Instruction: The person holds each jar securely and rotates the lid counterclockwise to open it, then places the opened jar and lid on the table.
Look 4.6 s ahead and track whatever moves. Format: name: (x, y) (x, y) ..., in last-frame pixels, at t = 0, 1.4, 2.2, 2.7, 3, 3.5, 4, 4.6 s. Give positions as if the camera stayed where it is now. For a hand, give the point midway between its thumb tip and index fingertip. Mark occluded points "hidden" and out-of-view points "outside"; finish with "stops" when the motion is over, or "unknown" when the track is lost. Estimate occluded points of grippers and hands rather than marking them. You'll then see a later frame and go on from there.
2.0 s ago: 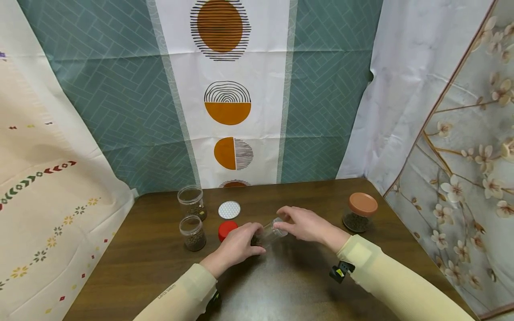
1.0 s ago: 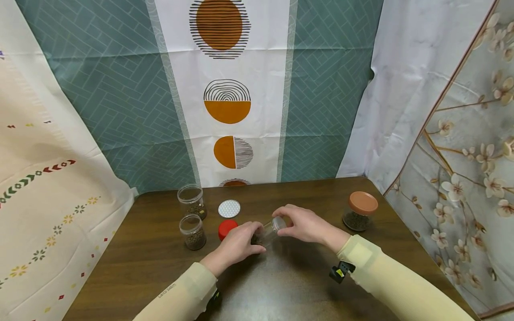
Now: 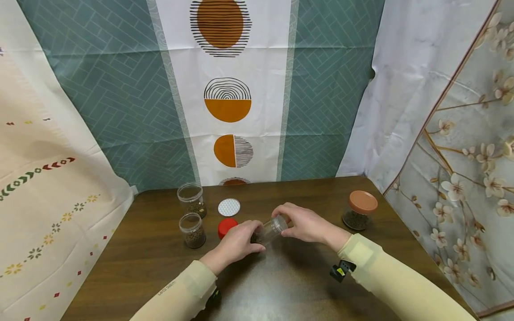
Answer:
small clear jar: (267, 231) (267, 196) (264, 187) (262, 187) stops
small translucent lid: (279, 224) (288, 201) (282, 198) stops
left hand: (262, 240) (260, 211) (262, 200) stops
right hand: (275, 227) (281, 202) (279, 199) stops

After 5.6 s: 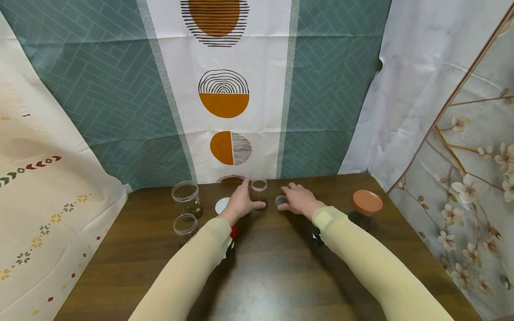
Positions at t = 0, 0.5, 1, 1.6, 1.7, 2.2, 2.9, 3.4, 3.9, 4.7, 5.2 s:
wide clear jar with dark contents: (361, 218) (361, 218) (361, 218) (361, 218) (361, 218) (361, 218) (361, 218) (361, 218) (356, 223) (339, 228) (315, 233)
orange lid: (367, 202) (367, 202) (367, 202) (367, 202) (367, 202) (367, 202) (367, 202) (367, 202) (358, 204) (344, 208) (321, 211)
left hand: (255, 190) (253, 188) (254, 196) (274, 208) (277, 210) (290, 214) (300, 218) (301, 218) (302, 219) (293, 220) (283, 223)
right hand: (277, 198) (282, 201) (294, 206) (319, 205) (323, 204) (336, 201) (344, 201) (347, 200) (347, 199) (334, 206) (311, 209)

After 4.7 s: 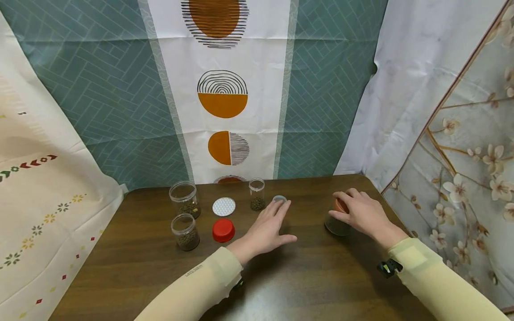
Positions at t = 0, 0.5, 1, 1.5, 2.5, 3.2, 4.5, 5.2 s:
wide clear jar with dark contents: (337, 225) (315, 230) (293, 233) (276, 232) (269, 233) stops
orange lid: (341, 206) (321, 209) (303, 212) (289, 214) (278, 219) (276, 220) (279, 224) (278, 224)
left hand: (291, 220) (281, 222) (273, 225) (269, 227) (268, 233) stops
right hand: (330, 205) (308, 209) (289, 211) (275, 211) (266, 218) (266, 219) (272, 219) (271, 221)

